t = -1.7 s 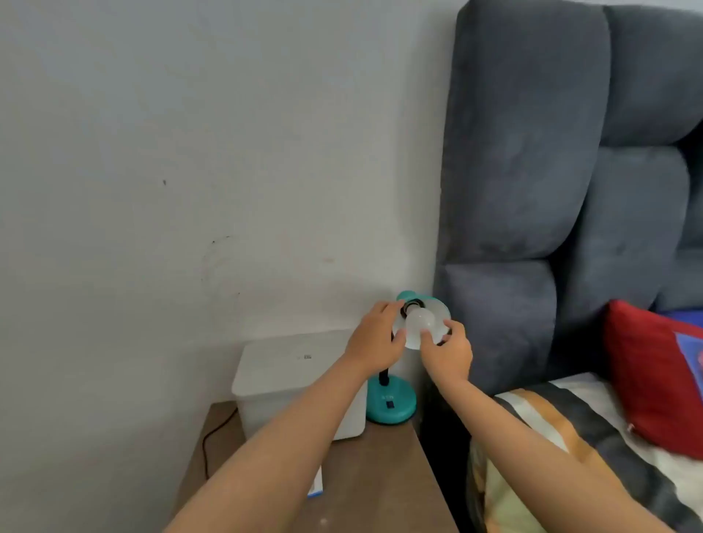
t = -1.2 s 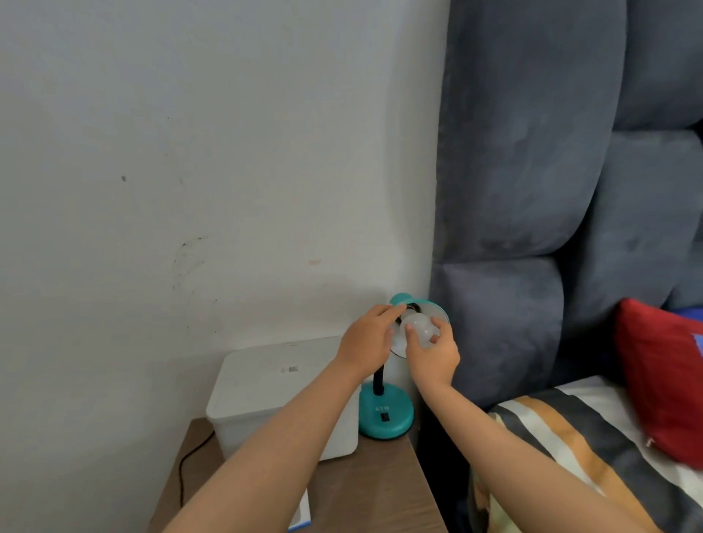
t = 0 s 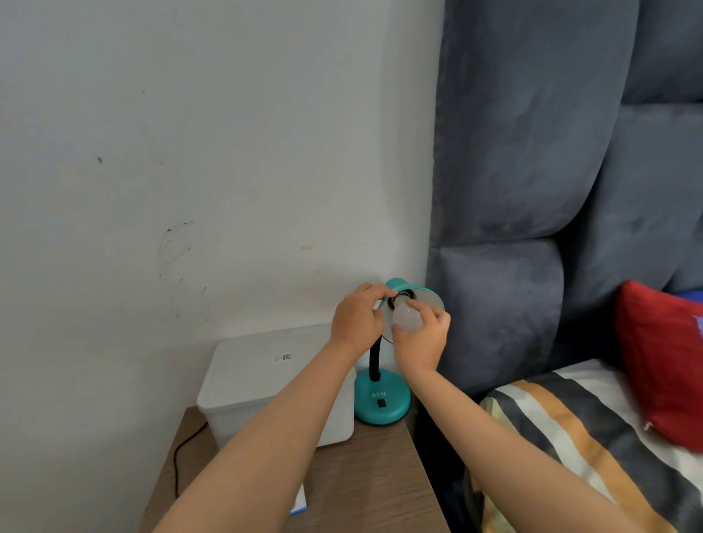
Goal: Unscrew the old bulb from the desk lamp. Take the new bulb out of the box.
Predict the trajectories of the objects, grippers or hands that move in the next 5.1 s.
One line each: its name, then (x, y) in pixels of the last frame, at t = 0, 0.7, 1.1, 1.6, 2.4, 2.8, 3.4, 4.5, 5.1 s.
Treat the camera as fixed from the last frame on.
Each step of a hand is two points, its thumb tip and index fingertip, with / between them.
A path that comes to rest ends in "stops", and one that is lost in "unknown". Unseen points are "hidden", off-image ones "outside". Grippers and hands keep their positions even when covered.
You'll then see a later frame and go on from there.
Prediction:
white light bulb: (408, 313) (416, 318) (417, 317) (415, 318) (415, 316) (414, 315) (418, 314) (333, 486) (315, 490)
blue and white bulb box: (299, 501) (299, 501) (299, 501) (299, 501) hidden hidden hidden (279, 478) (280, 471)
left hand: (375, 309)/(394, 293) (378, 310)/(399, 294) (380, 311)/(399, 294) (378, 312)/(397, 296) (379, 312)/(398, 296) (379, 312)/(398, 296) (379, 311)/(398, 294) (284, 471)/(253, 446) (281, 465)/(265, 447)
right hand: (396, 322)/(409, 300) (396, 322)/(431, 313) (403, 314)/(437, 313) (404, 322)/(429, 310) (402, 317)/(432, 315) (398, 322)/(424, 306) (404, 323)/(430, 304) (325, 477)/(346, 467) (311, 464)/(326, 445)

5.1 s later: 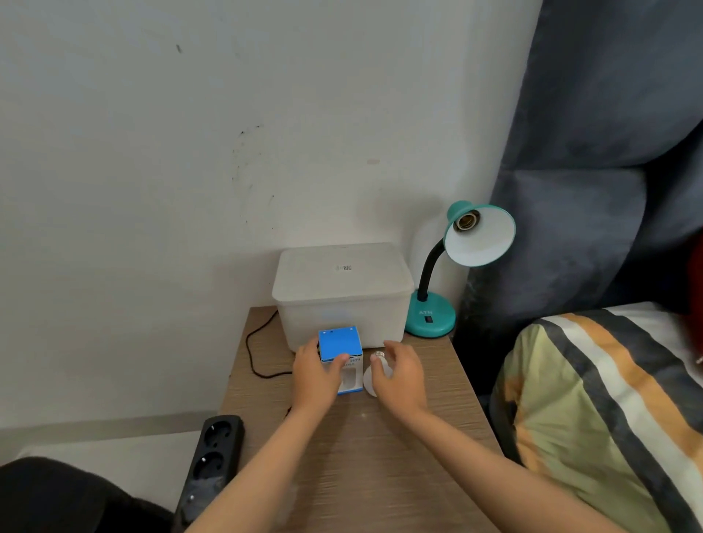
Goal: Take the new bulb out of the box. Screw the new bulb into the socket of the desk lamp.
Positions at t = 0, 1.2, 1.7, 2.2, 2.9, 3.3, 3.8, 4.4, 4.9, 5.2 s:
white light bulb: (376, 376) (394, 377) stops
white light bulb: hidden (343, 359) (357, 326) (398, 379) (387, 370) (486, 293) (494, 241) (481, 237) stops
blue and white bulb box: (343, 359) (345, 376) (347, 375) (346, 374) (347, 373) (363, 390) stops
left hand: (346, 354)/(331, 339) (343, 377)/(328, 328) (342, 379)/(326, 330) (340, 378)/(321, 333) (346, 367)/(336, 335) (420, 289)/(412, 260) (459, 226)/(473, 206) (452, 224)/(470, 209) stops
right hand: (372, 356)/(384, 344) (338, 357)/(347, 339) (350, 315)/(360, 305) (356, 347)/(362, 326) (374, 364)/(368, 345) (480, 279)/(488, 272) (477, 255)/(503, 229) (469, 248)/(490, 228) (479, 238)/(496, 232) (480, 238)/(499, 234)

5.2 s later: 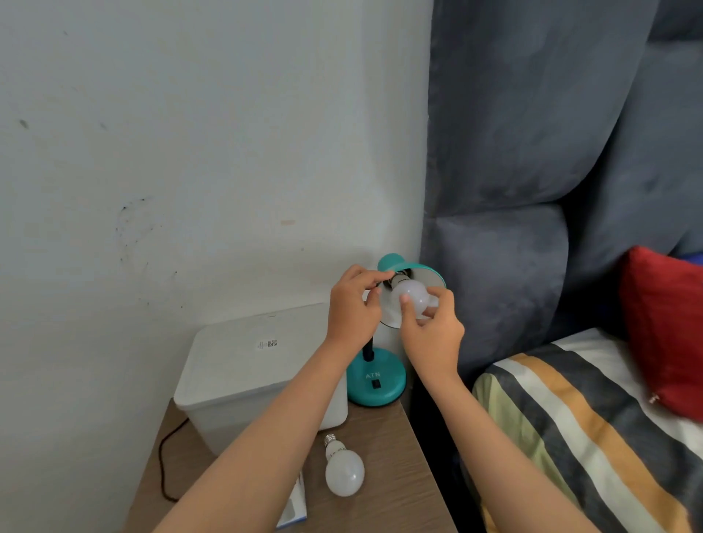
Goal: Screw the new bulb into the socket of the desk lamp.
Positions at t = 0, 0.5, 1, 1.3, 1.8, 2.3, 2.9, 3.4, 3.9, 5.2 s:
right hand: (407, 299)/(427, 290) (397, 304)/(428, 283) (393, 299)/(422, 277) (401, 296)/(423, 276) (396, 300)/(423, 276) (392, 307)/(419, 285) (398, 295)/(428, 280) (397, 299)/(421, 278) (400, 298)/(430, 288) (402, 291)/(432, 285)

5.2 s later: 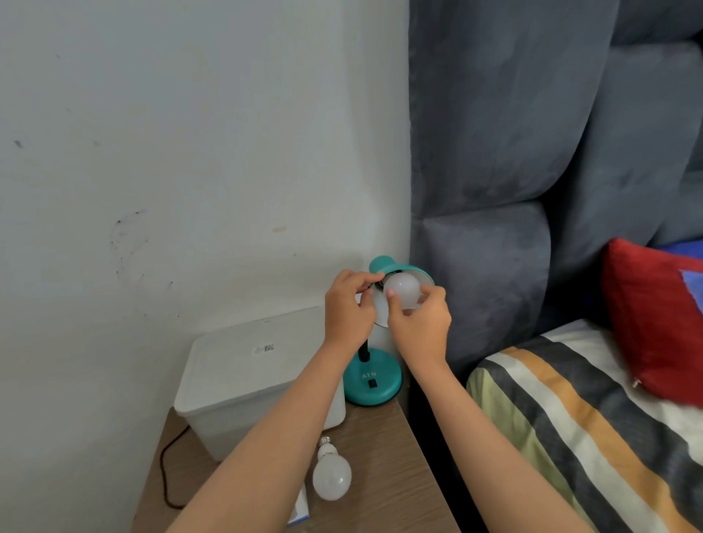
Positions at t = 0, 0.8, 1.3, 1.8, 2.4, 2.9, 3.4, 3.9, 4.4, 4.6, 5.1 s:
right hand: (392, 290)/(420, 284) (390, 297)/(418, 290) (386, 306)/(412, 281) (395, 289)/(417, 296) (381, 301)/(412, 280) (385, 300)/(409, 277) (395, 288)/(416, 289) (392, 277)/(414, 291) (409, 280)/(417, 296) (399, 287)/(416, 299) (392, 288)/(425, 291)

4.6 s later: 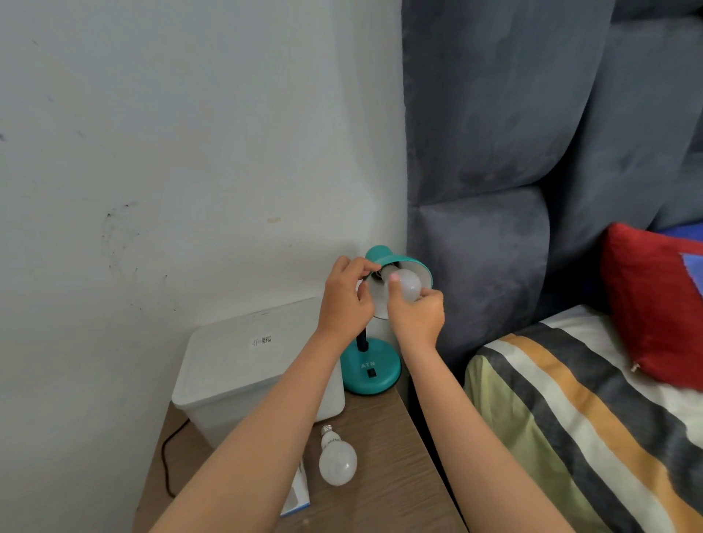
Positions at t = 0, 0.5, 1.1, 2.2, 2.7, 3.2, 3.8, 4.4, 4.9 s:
right hand: (396, 276)/(414, 288) (388, 277)/(423, 280) (385, 293)/(411, 270) (382, 293)/(405, 275) (379, 292)/(399, 280) (386, 291)/(402, 266) (388, 299)/(404, 271) (387, 281)/(411, 264) (385, 290)/(407, 267)

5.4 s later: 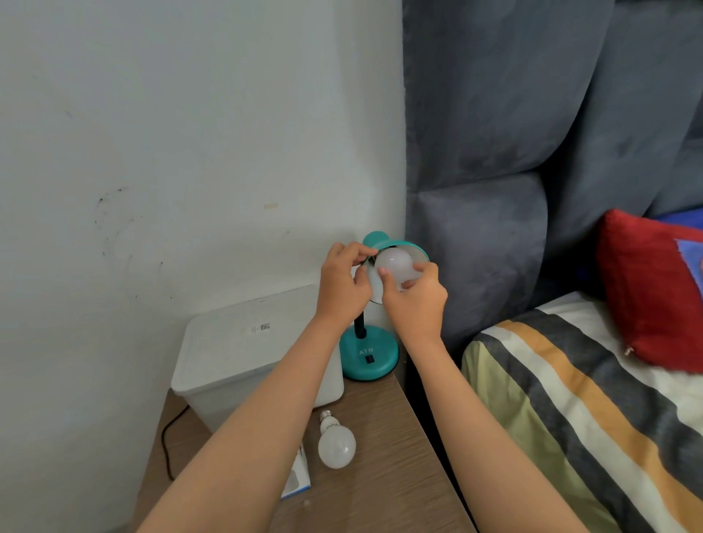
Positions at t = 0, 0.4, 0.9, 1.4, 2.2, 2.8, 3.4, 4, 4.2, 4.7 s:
right hand: (384, 270)/(413, 263) (380, 273)/(405, 258) (384, 272)/(410, 263) (388, 264)/(413, 264) (388, 260)/(407, 273) (390, 271)/(407, 258) (385, 281)/(401, 253) (384, 274)/(410, 261) (382, 274)/(413, 257) (386, 273)/(410, 264)

